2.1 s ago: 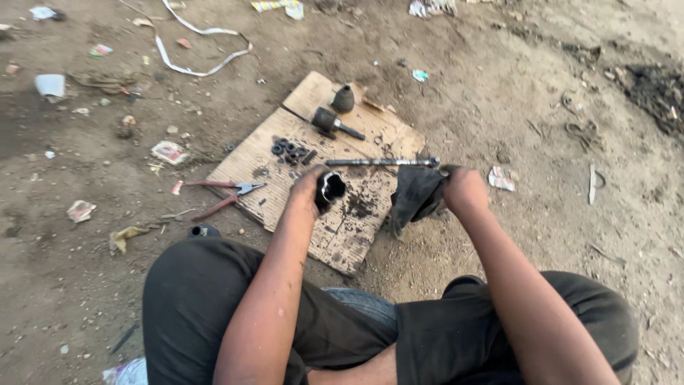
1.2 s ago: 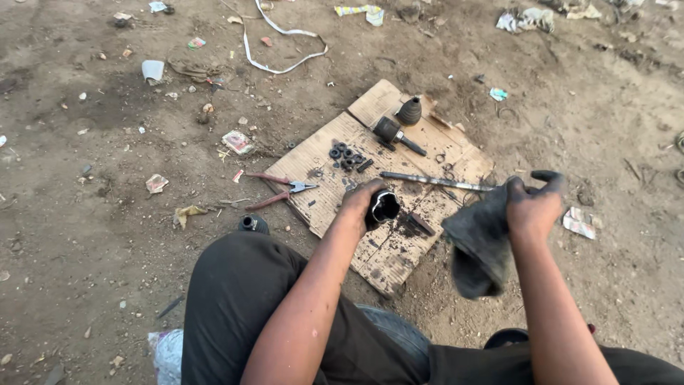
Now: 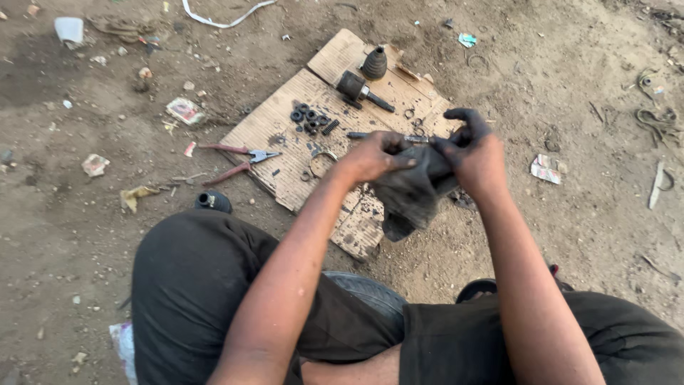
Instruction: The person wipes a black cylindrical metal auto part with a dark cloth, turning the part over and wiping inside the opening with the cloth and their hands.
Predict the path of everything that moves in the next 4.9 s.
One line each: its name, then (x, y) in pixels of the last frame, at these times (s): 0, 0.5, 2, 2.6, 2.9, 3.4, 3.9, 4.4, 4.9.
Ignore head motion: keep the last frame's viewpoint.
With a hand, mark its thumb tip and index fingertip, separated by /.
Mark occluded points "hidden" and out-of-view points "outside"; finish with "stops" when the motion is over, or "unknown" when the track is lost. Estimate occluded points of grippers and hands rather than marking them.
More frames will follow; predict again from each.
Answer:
dark gray cloth: (411, 187) (408, 168) (414, 162) (428, 162) (423, 135) (402, 143) (415, 143) (453, 179) (455, 249)
left hand: (418, 167)/(412, 155) (397, 132)/(420, 131) (405, 143)/(409, 155) (428, 140)/(424, 102) (428, 135)/(404, 103) (374, 93)/(393, 92) (474, 190)/(455, 154) (472, 185)/(478, 168) (369, 195)/(347, 184)
right hand: (438, 144)/(448, 120) (513, 128)/(441, 113) (419, 168)/(415, 146) (461, 157)/(472, 130) (436, 161)/(409, 141) (437, 181)/(401, 179) (440, 161)/(425, 152) (461, 162)/(446, 176) (476, 228)/(483, 220)

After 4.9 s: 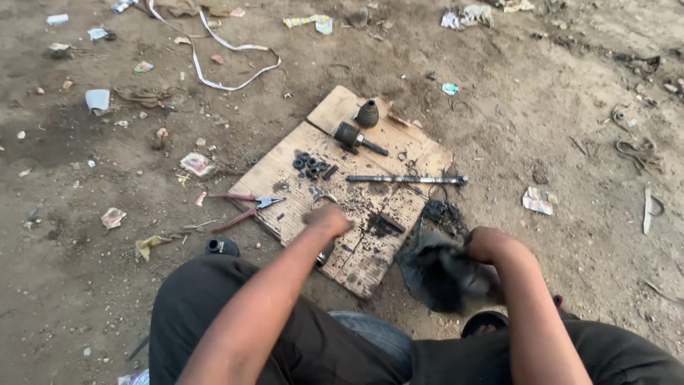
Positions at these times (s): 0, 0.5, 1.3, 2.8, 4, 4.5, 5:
black cylindrical metal joint housing: (324, 250) (323, 241) (317, 208) (347, 234) (367, 215) (340, 168) (295, 152)
dark gray cloth: (444, 273) (432, 281) (431, 281) (360, 278) stops
left hand: (357, 224)/(336, 215) (340, 237)/(324, 234) (313, 182)/(330, 195) (358, 196)/(366, 214) (366, 195)/(373, 196) (330, 170)/(334, 157) (298, 158)/(300, 149)
right hand: (462, 251)/(469, 243) (420, 228)/(424, 212) (423, 260)/(444, 256) (385, 247)/(363, 228) (366, 244)/(363, 238) (368, 228)/(367, 202) (400, 235)/(398, 221)

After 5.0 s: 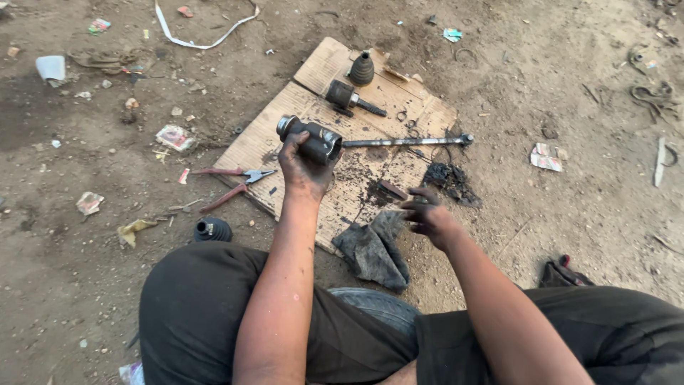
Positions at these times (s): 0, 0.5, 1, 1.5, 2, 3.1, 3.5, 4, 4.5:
black cylindrical metal joint housing: (314, 140) (311, 141) (324, 148) (327, 156) (323, 158) (327, 184) (331, 196) (340, 198) (354, 192)
dark gray cloth: (374, 250) (374, 250) (374, 250) (374, 250) (374, 250) (420, 214) (401, 233) (409, 212) (402, 216)
left hand: (304, 135)/(304, 125) (305, 134)/(304, 122) (318, 142)/(321, 135) (325, 147)/(326, 140) (319, 147)/(322, 143) (304, 166)/(338, 170) (308, 178)/(342, 186) (314, 174)/(375, 176) (333, 170)/(354, 169)
right hand: (415, 207)/(412, 193) (490, 186)/(494, 174) (450, 183)/(466, 167) (461, 181)/(459, 174) (460, 194)/(483, 178) (433, 213)/(428, 190) (425, 200)/(426, 177) (422, 188)/(424, 155) (435, 190)/(446, 147)

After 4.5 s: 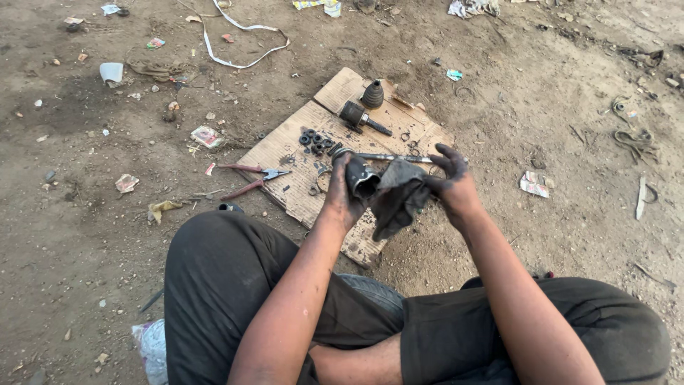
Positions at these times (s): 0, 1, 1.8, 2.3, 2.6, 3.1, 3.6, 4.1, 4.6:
black cylindrical metal joint housing: (359, 176) (343, 154) (378, 175) (374, 181) (368, 185) (342, 176) (366, 184) (375, 181) (381, 183)
dark gray cloth: (398, 198) (389, 221) (402, 218) (383, 234) (381, 232) (374, 223) (384, 205) (389, 224) (392, 232)
left hand: (344, 153)/(361, 160) (325, 130)/(342, 139) (363, 151)/(388, 157) (362, 159)/(370, 167) (357, 158)/(365, 167) (330, 151)/(344, 165) (354, 159)/(371, 174) (385, 168)/(370, 180) (386, 167)/(375, 180)
right hand: (426, 179)/(438, 146) (392, 191)/(388, 204) (411, 178)/(400, 191) (378, 192)/(386, 202) (376, 215)/(383, 204) (381, 209)/(382, 210) (389, 209)/(385, 196) (390, 224)/(395, 211) (386, 228)/(397, 226)

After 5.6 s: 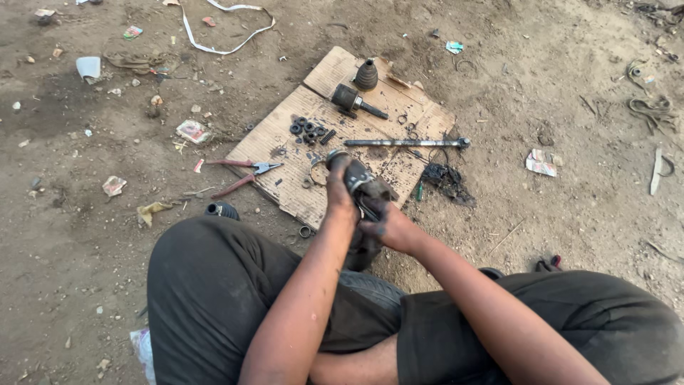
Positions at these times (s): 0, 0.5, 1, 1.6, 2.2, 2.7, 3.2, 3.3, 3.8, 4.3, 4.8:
black cylindrical metal joint housing: (354, 176) (361, 168) (333, 158) (336, 156) (372, 160) (388, 180) (382, 183) (388, 185) (381, 195) (383, 187) (380, 170)
dark gray cloth: (367, 227) (364, 227) (370, 213) (365, 194) (384, 204) (387, 220) (385, 218) (388, 225) (402, 190) (382, 218) (383, 222)
left hand: (346, 155)/(353, 160) (362, 152)/(361, 157) (315, 136)/(327, 140) (315, 131)/(331, 135) (350, 139)/(383, 143) (377, 162)/(394, 163) (369, 166)/(388, 170) (372, 169)/(395, 172) (368, 174)/(393, 172) (379, 169)/(383, 167) (370, 146)/(388, 156)
right hand: (361, 224)/(357, 201) (374, 218)/(377, 201) (389, 191)/(382, 185) (395, 191)/(385, 163) (385, 179)/(391, 163) (388, 186)/(392, 166) (383, 198)/(392, 172) (388, 198)/(387, 181) (380, 197)/(379, 190) (375, 197)/(386, 172) (387, 196)/(390, 168)

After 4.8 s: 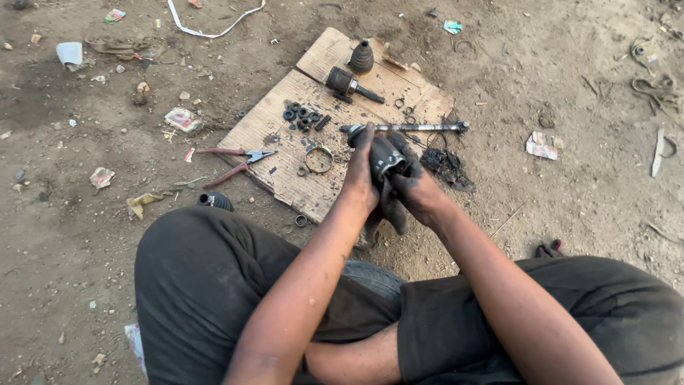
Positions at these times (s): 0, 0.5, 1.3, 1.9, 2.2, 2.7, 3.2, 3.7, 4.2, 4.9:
black cylindrical metal joint housing: (382, 154) (372, 158) (343, 141) (385, 151) (395, 132) (385, 149) (389, 144) (372, 148) (366, 157) (345, 151)
dark gray cloth: (388, 206) (385, 199) (381, 190) (375, 206) (383, 189) (380, 217) (390, 204) (380, 201) (381, 209) (394, 206)
left hand: (371, 129)/(390, 139) (359, 134)/(380, 138) (324, 124)/(348, 119) (382, 137)/(393, 126) (381, 140)/(396, 111) (377, 132)/(385, 125) (382, 130)/(391, 117) (358, 128)/(383, 119) (355, 133)/(365, 130) (316, 131)/(344, 124)
right hand: (390, 179)/(392, 150) (382, 180)/(381, 146) (400, 176)/(392, 162) (385, 169)/(377, 166) (403, 147)/(402, 122) (380, 163)/(389, 128) (396, 150)/(388, 140) (393, 175)/(385, 146) (382, 177)/(373, 164) (416, 171)/(405, 158)

